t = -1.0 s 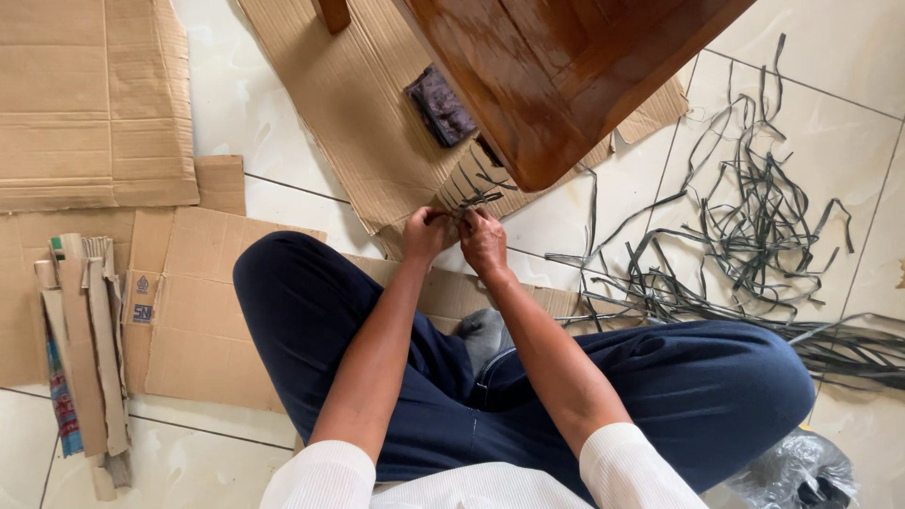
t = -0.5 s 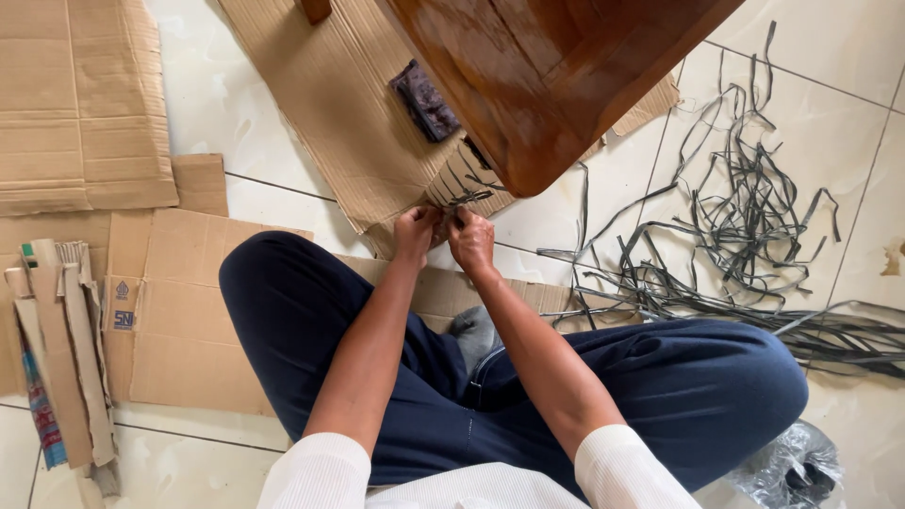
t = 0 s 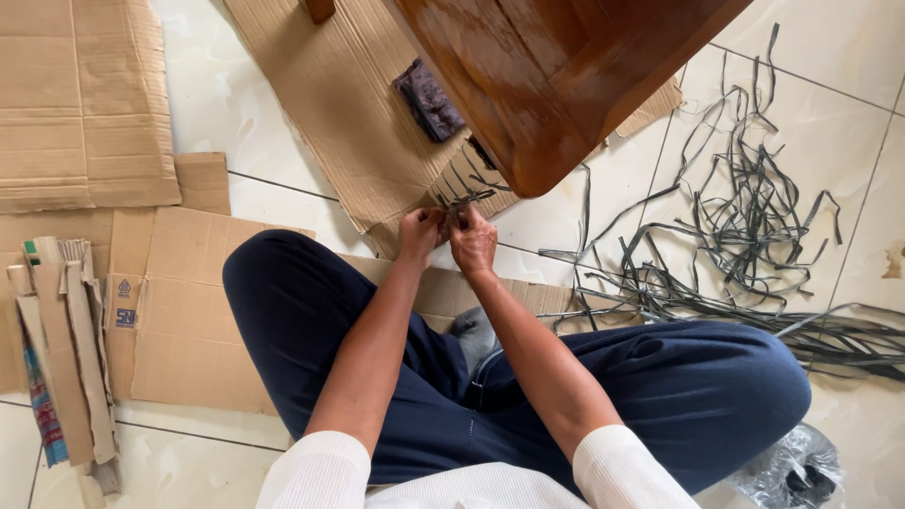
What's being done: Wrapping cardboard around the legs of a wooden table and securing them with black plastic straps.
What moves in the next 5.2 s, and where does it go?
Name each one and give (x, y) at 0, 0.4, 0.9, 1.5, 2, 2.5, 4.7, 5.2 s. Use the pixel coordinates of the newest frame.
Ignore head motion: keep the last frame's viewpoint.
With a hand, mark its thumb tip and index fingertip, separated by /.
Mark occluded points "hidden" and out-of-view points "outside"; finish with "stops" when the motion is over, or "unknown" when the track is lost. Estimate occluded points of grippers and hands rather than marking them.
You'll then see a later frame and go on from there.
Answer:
left hand: (440, 208)/(442, 214) (438, 207)/(441, 217) (435, 218)/(437, 212) (435, 208)/(430, 204) (437, 206)/(440, 209) (445, 209)/(448, 213) outside unknown
right hand: (452, 216)/(457, 211) (449, 220)/(453, 219) (451, 222)/(448, 214) (451, 222)/(455, 224) (454, 226)/(456, 226) (456, 226)/(460, 226) (463, 270)/(464, 269) (463, 272)/(465, 271)

